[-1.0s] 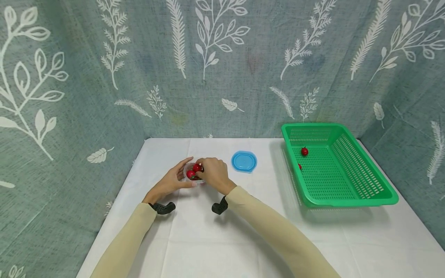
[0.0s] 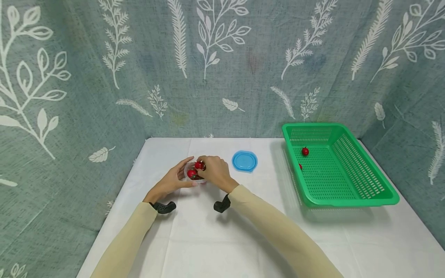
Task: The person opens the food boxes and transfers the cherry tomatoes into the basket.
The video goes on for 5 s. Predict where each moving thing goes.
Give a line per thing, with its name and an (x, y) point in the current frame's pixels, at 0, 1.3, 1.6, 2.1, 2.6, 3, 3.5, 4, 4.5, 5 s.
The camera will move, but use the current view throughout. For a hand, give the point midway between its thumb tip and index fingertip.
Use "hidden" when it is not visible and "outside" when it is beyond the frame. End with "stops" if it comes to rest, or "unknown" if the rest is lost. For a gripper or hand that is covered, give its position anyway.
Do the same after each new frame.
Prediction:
red cherry tomato: (199, 165) (231, 137) (243, 134) (263, 133) (279, 134) (293, 137) (304, 141) (311, 145) (313, 147) (313, 165)
right hand: (190, 165) (222, 138) (234, 135) (253, 134) (270, 134) (282, 137) (293, 140) (302, 145) (304, 149) (299, 145)

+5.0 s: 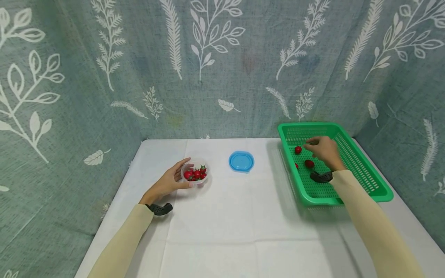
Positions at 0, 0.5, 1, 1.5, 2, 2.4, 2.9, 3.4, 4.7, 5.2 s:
right hand: (295, 145) (272, 141) (247, 144) (223, 153) (201, 165) (190, 171) (184, 174) (179, 176) (180, 181) (185, 172)

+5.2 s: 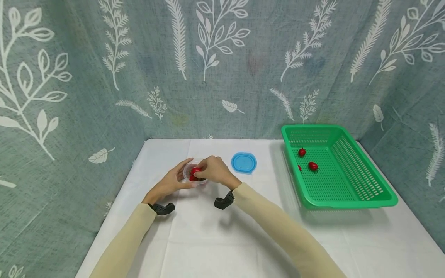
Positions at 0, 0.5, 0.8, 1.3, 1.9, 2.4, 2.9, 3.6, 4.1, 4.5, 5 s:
red cherry tomato: (196, 170) (203, 163) (214, 156) (239, 143) (269, 138) (294, 141) (306, 147) (310, 153) (309, 156) stops
right hand: (188, 172) (194, 164) (205, 157) (228, 144) (259, 139) (283, 141) (296, 147) (300, 154) (301, 156) (299, 149) (278, 142)

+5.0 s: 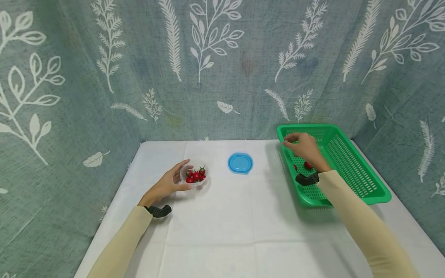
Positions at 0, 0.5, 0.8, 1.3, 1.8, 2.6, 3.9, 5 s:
right hand: (274, 141) (249, 144) (235, 148) (216, 155) (199, 167) (187, 176) (190, 171) (188, 178)

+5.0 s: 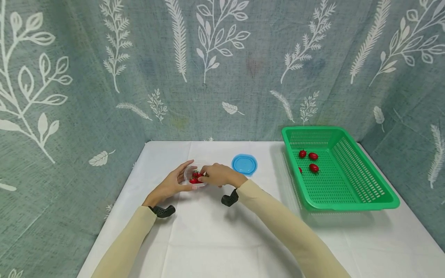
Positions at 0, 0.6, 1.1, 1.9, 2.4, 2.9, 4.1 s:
red cherry tomato: hidden hidden hidden (205, 171) (208, 167) (217, 160) (263, 147)
right hand: (192, 178) (190, 184) (192, 181) (195, 173) (196, 169) (205, 163) (252, 149)

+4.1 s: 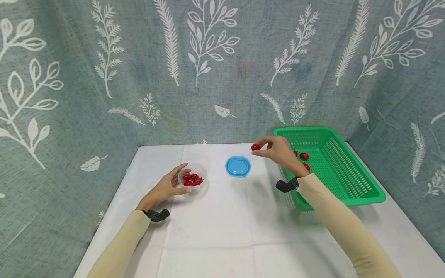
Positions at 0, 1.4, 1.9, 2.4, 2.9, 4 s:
red cherry tomato: (255, 148) (302, 153) (309, 156) (304, 163) stops
right hand: (245, 150) (292, 154) (299, 157) (300, 154) (281, 149) (222, 160)

